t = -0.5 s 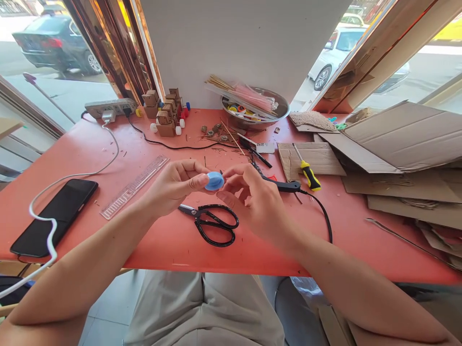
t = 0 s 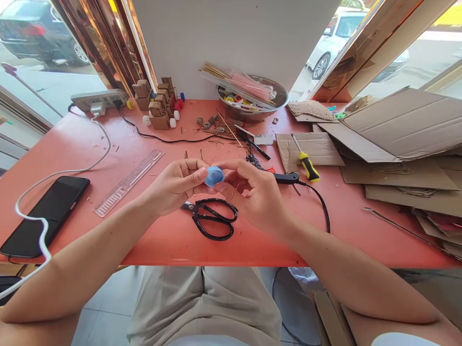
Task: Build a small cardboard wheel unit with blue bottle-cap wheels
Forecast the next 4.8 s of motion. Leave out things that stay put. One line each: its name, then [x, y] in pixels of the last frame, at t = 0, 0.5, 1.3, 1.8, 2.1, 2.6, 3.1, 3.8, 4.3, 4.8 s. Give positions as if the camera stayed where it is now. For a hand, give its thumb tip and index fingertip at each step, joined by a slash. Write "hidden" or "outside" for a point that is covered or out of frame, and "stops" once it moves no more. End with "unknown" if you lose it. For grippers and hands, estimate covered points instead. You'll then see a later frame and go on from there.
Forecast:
blue bottle cap: [214, 176] [196, 153] [175, 138] [181, 144] [180, 145] [182, 151] [184, 151] [179, 140] [209, 175] [233, 165]
black-handled scissors: [201, 211] [200, 210] [218, 169] [218, 168] [218, 168] [223, 178] [222, 179] [196, 210] stops
left hand: [215, 171]/[206, 179] [196, 144]/[199, 144] [167, 117]/[180, 118] [177, 127]/[183, 128] [181, 136]/[180, 131] [188, 157]/[183, 143] [193, 159]/[193, 145] [186, 129]/[181, 139] [212, 169]/[204, 181] [197, 154]/[191, 152]
right hand: [208, 182]/[205, 174] [207, 219]/[205, 207] [215, 177]/[212, 172] [220, 175]/[216, 163] [221, 175]/[215, 164] [215, 177]/[209, 194] [210, 185]/[206, 195] [202, 217]/[202, 209] [205, 186]/[201, 169] [213, 172]/[229, 161]

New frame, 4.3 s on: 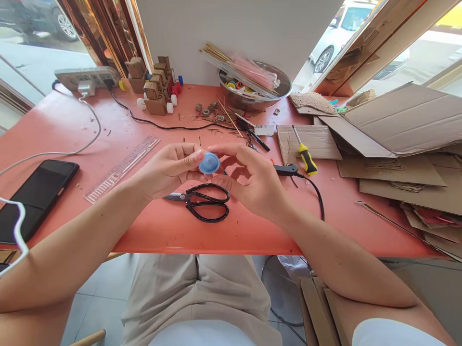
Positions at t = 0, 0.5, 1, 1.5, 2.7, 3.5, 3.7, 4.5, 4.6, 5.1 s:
blue bottle cap: [209, 162] [234, 152] [231, 155] [226, 155] [217, 158] [216, 157] stops
small cardboard axle bracket: [192, 146] [192, 146] [193, 152] [199, 165] [199, 167] [202, 168] stops
left hand: [213, 154]/[203, 169] [196, 141]/[189, 138] [201, 149]/[194, 152] [208, 159]/[204, 170] [198, 151]/[203, 165] [203, 151]/[195, 171] [202, 151]/[197, 170] [203, 150]/[194, 168] [202, 147]/[195, 166] [190, 156]/[201, 164]
right hand: [203, 173]/[200, 156] [213, 159]/[229, 149] [206, 167]/[229, 153] [219, 165]/[214, 147] [219, 161]/[209, 154] [206, 166]/[211, 155] [208, 166]/[210, 156] [208, 167]/[204, 157] [206, 167]/[205, 156] [208, 168]/[211, 160]

